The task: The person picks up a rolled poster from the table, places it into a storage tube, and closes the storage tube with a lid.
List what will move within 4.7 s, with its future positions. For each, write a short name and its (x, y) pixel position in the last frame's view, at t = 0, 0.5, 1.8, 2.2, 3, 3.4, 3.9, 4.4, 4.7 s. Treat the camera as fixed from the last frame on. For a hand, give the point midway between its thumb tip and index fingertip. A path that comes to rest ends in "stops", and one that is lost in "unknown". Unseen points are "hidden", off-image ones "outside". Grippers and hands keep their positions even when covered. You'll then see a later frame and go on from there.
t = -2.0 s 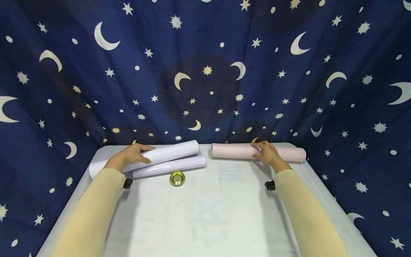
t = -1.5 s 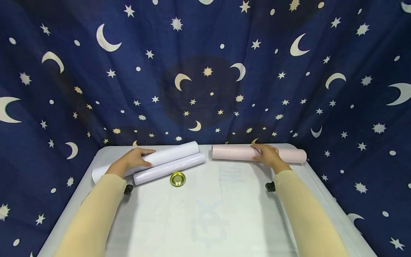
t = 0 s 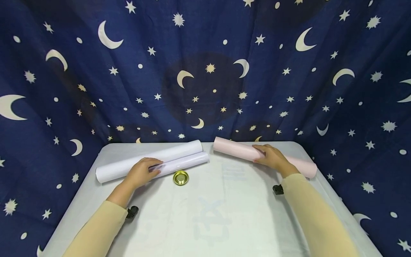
rolled glossy white poster: (174, 166) (173, 165) (169, 168) (166, 168) (169, 173) (176, 171) (181, 173) stops
pink storage tube: (264, 156) (265, 161) (265, 166) (265, 170) (259, 173) (257, 174) (252, 174) (246, 175) (244, 175)
left hand: (168, 167) (163, 170) (157, 175) (154, 176) (159, 177) (162, 175) (172, 175) (179, 175) (182, 176)
right hand: (261, 153) (260, 157) (259, 164) (259, 168) (254, 172) (252, 174) (247, 175) (242, 175) (240, 176)

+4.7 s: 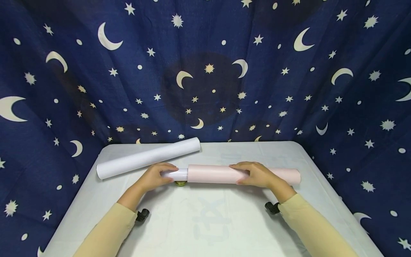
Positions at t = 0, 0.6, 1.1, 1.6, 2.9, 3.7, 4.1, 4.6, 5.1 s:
left hand: (182, 176) (182, 175) (173, 171) (167, 171) (185, 174) (190, 173) (193, 173) (194, 174) (189, 174)

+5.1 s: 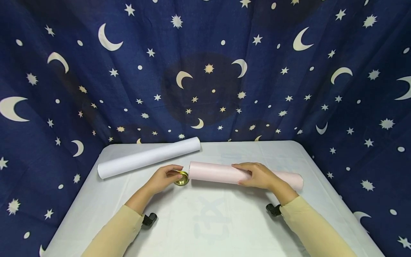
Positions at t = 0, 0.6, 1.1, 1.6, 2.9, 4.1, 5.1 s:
pink storage tube: (246, 176) (249, 174) (253, 172) (253, 171) (253, 174) (250, 174) (246, 175)
round gold lid: (182, 178) (182, 178) (181, 178) (181, 177) (176, 177) (186, 168) (188, 168)

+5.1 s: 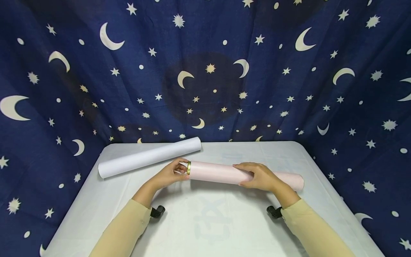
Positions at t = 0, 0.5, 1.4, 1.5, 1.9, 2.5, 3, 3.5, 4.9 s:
pink storage tube: (247, 176) (247, 176) (247, 177) (246, 178) (247, 177) (246, 178) (245, 177) (246, 174) (253, 161)
left hand: (196, 170) (196, 170) (196, 173) (196, 174) (197, 173) (197, 173) (196, 173) (195, 171) (169, 176)
right hand: (243, 176) (243, 177) (242, 179) (242, 179) (242, 179) (242, 180) (240, 178) (241, 175) (248, 160)

